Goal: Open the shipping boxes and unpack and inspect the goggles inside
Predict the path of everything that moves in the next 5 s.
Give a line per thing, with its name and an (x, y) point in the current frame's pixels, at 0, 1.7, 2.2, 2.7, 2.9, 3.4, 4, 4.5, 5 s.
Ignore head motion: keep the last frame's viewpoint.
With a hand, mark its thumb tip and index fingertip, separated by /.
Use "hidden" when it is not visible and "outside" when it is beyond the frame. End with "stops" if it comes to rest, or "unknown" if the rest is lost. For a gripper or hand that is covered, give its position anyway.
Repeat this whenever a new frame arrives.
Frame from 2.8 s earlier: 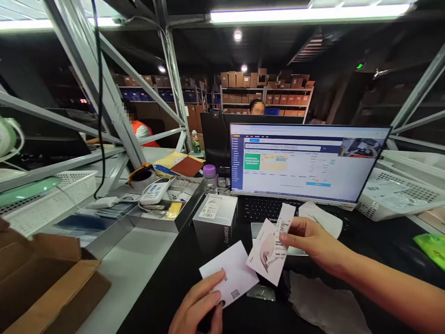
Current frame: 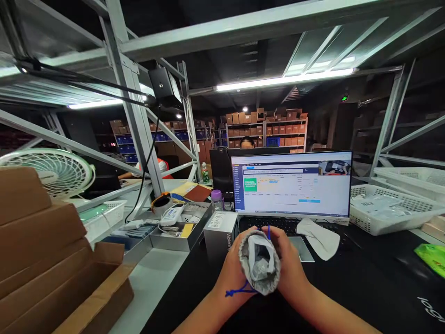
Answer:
gray drawstring pouch: (260, 264) (256, 233) (249, 239) (285, 271) (305, 274) (296, 275) stops
clear safety goggles: (260, 257) hidden hidden hidden (312, 207) (297, 206) (264, 228) (265, 216) (272, 253)
left hand: (268, 272)/(257, 232) (240, 235)/(246, 235) (220, 229)/(216, 247) (271, 265)/(275, 267) (274, 300)/(286, 292) (261, 287)/(272, 258) (254, 238)/(254, 235) (246, 228)/(247, 231) (257, 276)/(249, 225)

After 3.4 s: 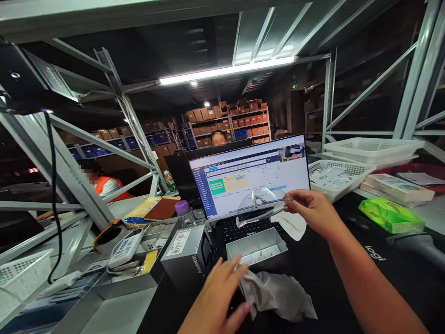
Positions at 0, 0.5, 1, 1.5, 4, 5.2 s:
clear safety goggles: (261, 205) (230, 240) (230, 225) (239, 272) (217, 235) (216, 234)
white cleaning cloth: (292, 224) (292, 224) (292, 224) (292, 224) (307, 212) (307, 231)
left hand: (239, 305)/(245, 268) (219, 258)/(221, 252) (207, 250)/(214, 248) (227, 305)/(212, 243) (203, 251)/(205, 238) (203, 250)/(203, 236)
right hand: (282, 200)/(282, 202) (246, 230)/(249, 229) (251, 223)/(249, 229) (260, 249)/(255, 252) (310, 195)/(314, 201) (299, 195)/(292, 194)

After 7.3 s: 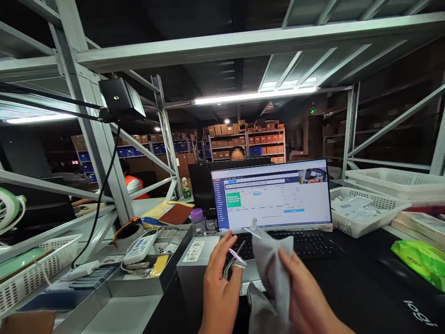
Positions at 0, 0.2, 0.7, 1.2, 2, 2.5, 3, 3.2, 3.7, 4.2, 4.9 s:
clear safety goggles: (245, 249) (247, 253) (263, 246) (260, 245) (260, 247) (264, 258) (267, 286) (261, 287) (267, 291) (268, 292) (256, 283)
white cleaning cloth: (274, 267) (261, 278) (273, 285) (267, 270) (262, 279) (284, 273) (297, 262) (281, 302) (300, 310) (295, 310) (267, 311)
left hand: (238, 261)/(236, 239) (242, 263)/(240, 240) (262, 281)/(264, 251) (255, 276)/(253, 243) (250, 274)/(253, 242) (245, 275)/(261, 249) (242, 275)/(252, 256) (248, 282)/(261, 266) (253, 282)/(263, 272) stops
right hand: (278, 247)/(271, 243) (274, 294)/(259, 300) (263, 268)/(273, 268) (262, 261)/(268, 257) (261, 273)/(270, 278) (275, 254)/(278, 249) (291, 272)/(307, 279) (278, 290)/(298, 288) (286, 302)/(303, 293) (283, 302)/(301, 289) (268, 297)/(285, 295)

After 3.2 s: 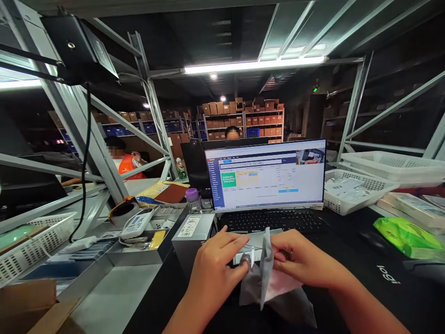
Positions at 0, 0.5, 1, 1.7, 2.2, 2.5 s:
white cleaning cloth: (270, 272) (287, 278) (283, 278) (257, 278) (265, 274) (284, 283)
left hand: (239, 255)/(253, 241) (244, 255)/(254, 247) (244, 254)/(254, 246) (244, 255)/(255, 249) (245, 255)/(252, 257) (241, 257)/(255, 250)
right hand: (268, 262)/(287, 259) (275, 272)/(291, 264) (272, 272)/(290, 261) (258, 267)/(274, 265) (261, 265)/(278, 263) (272, 273)/(289, 267)

